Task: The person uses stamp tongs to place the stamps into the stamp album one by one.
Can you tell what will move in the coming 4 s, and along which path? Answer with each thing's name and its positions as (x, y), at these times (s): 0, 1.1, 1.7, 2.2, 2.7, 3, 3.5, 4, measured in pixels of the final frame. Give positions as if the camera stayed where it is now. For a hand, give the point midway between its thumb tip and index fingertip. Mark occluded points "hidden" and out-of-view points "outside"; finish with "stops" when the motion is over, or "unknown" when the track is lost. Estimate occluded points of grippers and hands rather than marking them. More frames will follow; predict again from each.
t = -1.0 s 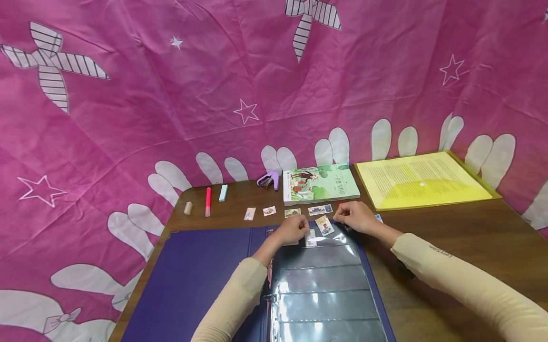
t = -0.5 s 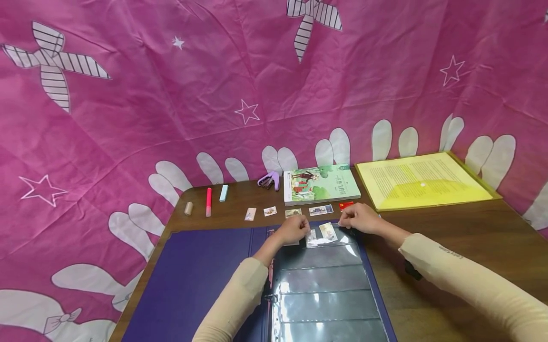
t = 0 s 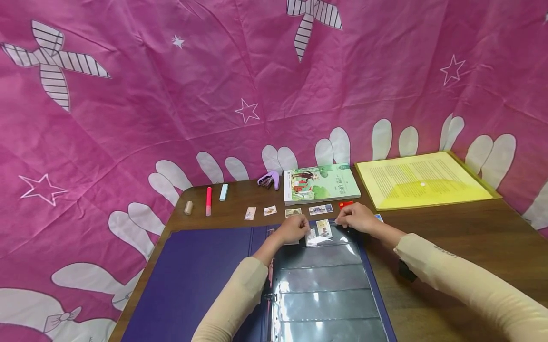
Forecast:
metal stamp tongs: (337, 221) (338, 223) (338, 223) (339, 224) (342, 221) (347, 219) (358, 213) (389, 212)
right hand: (338, 223) (339, 223) (338, 223) (340, 224) (342, 222) (345, 220) (358, 215) (387, 215)

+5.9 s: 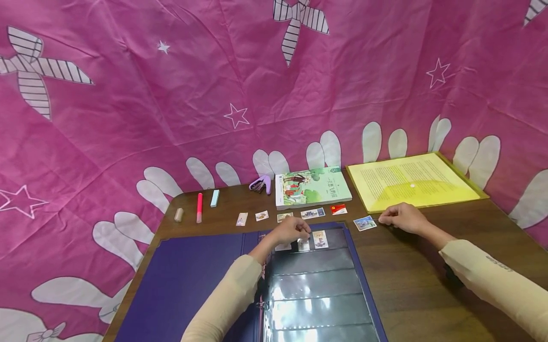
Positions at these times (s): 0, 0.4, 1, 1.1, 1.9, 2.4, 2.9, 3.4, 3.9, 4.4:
left hand: (307, 235) (306, 236) (306, 236) (306, 236) (299, 238) (299, 238) (300, 237) (302, 237) (301, 237) (294, 238)

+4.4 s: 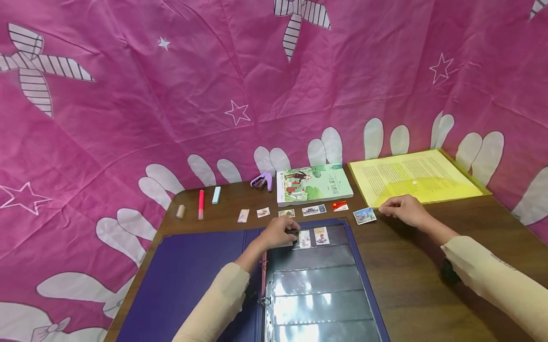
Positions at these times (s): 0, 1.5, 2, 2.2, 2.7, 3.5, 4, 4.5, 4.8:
metal stamp tongs: (379, 209) (324, 221) (322, 222) (322, 222) (322, 222) (322, 221) (321, 224) (317, 228) (312, 231)
blue landscape stamp: (365, 216) (309, 230) (306, 230) (306, 231) (306, 231) (307, 230) (305, 233) (302, 237) (296, 241)
left hand: (296, 235) (285, 259) (287, 262) (288, 261) (289, 260) (291, 263) (290, 262) (284, 257) (279, 253)
right hand: (379, 211) (322, 222) (319, 223) (319, 223) (319, 223) (319, 223) (318, 226) (315, 230) (308, 234)

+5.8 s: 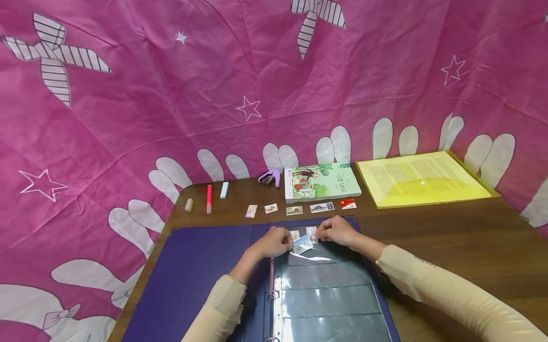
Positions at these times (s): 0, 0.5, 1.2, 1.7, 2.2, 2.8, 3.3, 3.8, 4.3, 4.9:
metal stamp tongs: (316, 236) (315, 242) (314, 239) (312, 235) (309, 236) (309, 242) (308, 244) (308, 244) (312, 237) (353, 197)
blue landscape stamp: (302, 244) (301, 252) (301, 248) (300, 243) (297, 244) (295, 252) stops
right hand: (314, 237) (313, 243) (313, 239) (311, 237) (307, 238) (307, 243) (308, 245) (308, 245) (311, 236) (352, 196)

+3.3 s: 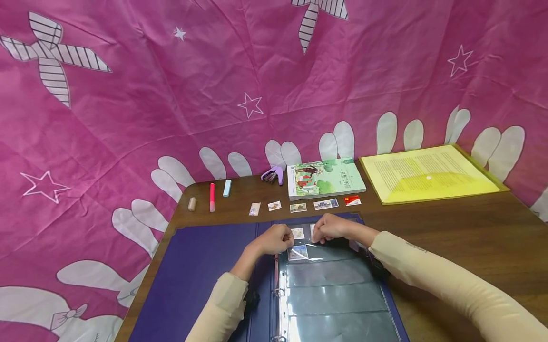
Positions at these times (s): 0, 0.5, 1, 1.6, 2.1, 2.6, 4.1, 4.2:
metal stamp tongs: (313, 242) (312, 242) (316, 235) (357, 194) (367, 194) (366, 197) stops
right hand: (312, 243) (312, 243) (315, 234) (356, 193) (367, 194) (366, 198) stops

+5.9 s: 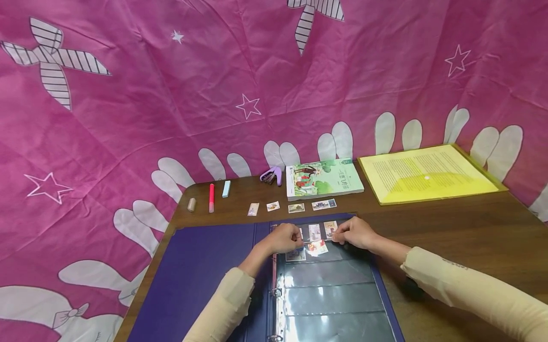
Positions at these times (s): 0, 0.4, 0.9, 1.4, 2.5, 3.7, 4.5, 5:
metal stamp tongs: (333, 238) (334, 237) (333, 238) (333, 238) (337, 232) (340, 202) stops
right hand: (332, 240) (332, 237) (331, 238) (331, 238) (335, 231) (339, 202) stops

